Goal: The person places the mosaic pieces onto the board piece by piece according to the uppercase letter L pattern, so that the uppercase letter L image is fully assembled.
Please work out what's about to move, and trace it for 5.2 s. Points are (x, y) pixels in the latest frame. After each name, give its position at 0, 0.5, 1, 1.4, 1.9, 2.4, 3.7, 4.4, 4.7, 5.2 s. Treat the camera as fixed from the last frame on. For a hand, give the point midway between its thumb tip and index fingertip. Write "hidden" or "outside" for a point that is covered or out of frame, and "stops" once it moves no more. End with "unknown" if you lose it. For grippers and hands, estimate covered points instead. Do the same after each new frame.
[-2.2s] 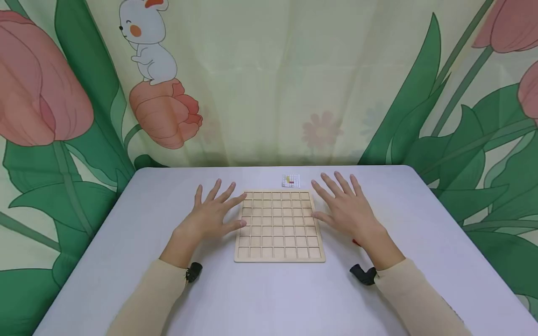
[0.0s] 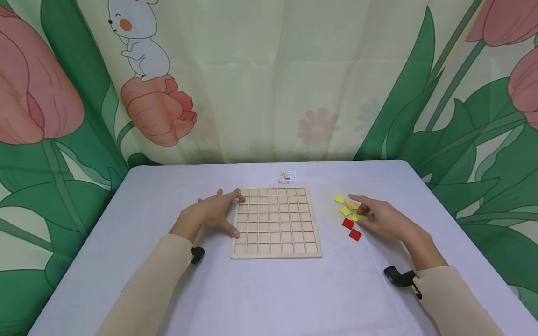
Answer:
yellow square mosaic tile: (357, 217) (349, 202) (326, 197) (313, 194) (295, 190) (280, 193) (263, 200) stops
right hand: (357, 211) (351, 197) (329, 192) (314, 189) (296, 185) (281, 187) (262, 194) (264, 189) (265, 188) (288, 183)

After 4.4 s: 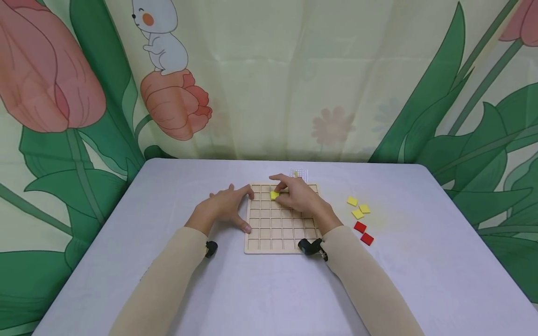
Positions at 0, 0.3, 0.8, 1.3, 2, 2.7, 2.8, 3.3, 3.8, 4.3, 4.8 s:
yellow square mosaic tile: (364, 209) (364, 209) (364, 209) (364, 209) (364, 209) (364, 209) (364, 209) (364, 209) (366, 211) (363, 209) (349, 197)
right hand: (276, 188) (277, 187) (300, 182) (326, 192) (359, 196) (367, 207) (369, 209) (369, 211) (371, 215) (367, 212) (352, 199)

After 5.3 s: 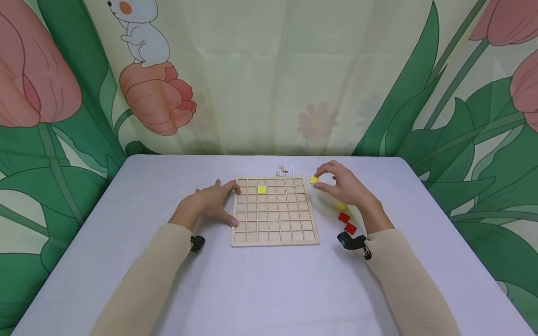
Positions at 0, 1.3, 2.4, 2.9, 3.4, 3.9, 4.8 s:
yellow square mosaic tile: (314, 179) (270, 186) (261, 197) stops
right hand: (318, 183) (273, 188) (264, 199) (264, 199) (276, 194) (293, 194) (326, 185)

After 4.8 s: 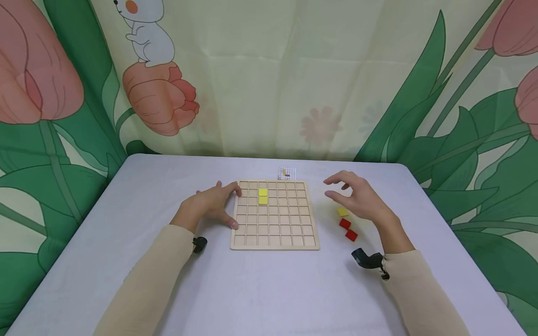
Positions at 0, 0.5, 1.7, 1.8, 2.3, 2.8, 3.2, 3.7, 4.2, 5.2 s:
yellow square mosaic tile: (338, 199) (338, 199) (338, 197) (337, 198) (338, 197) (338, 196) (334, 195) (322, 191) (306, 192) (283, 192)
right hand: (329, 190) (342, 195) (338, 192) (338, 192) (340, 193) (338, 193) (335, 191) (322, 187) (304, 190) (284, 190)

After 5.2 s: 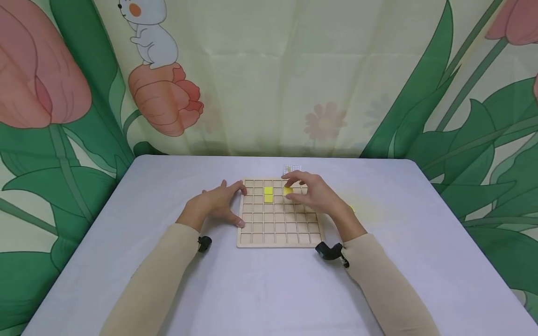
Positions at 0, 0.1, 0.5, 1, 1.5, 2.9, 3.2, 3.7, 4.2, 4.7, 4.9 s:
yellow square mosaic tile: (288, 190) (285, 191) (271, 200) (268, 206) stops
right hand: (288, 188) (284, 189) (272, 197) (266, 201) (269, 203) (328, 198) (340, 200) (350, 202) (355, 206) (354, 210) (353, 211)

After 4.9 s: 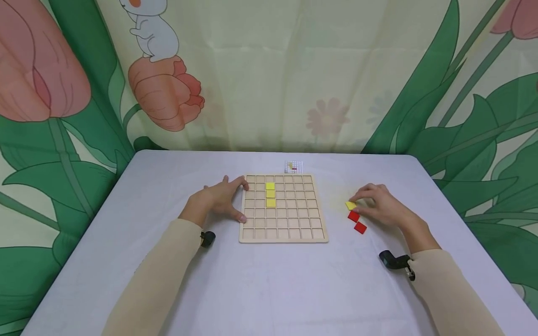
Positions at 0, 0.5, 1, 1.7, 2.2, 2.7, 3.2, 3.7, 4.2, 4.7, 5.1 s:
yellow square mosaic tile: (351, 205) (350, 200) (340, 199) (323, 196) (306, 195) (289, 194) (277, 199) (272, 208) stops
right hand: (355, 207) (355, 204) (345, 204) (327, 201) (309, 198) (293, 198) (281, 203) (274, 210) (274, 214) (285, 210) (297, 203)

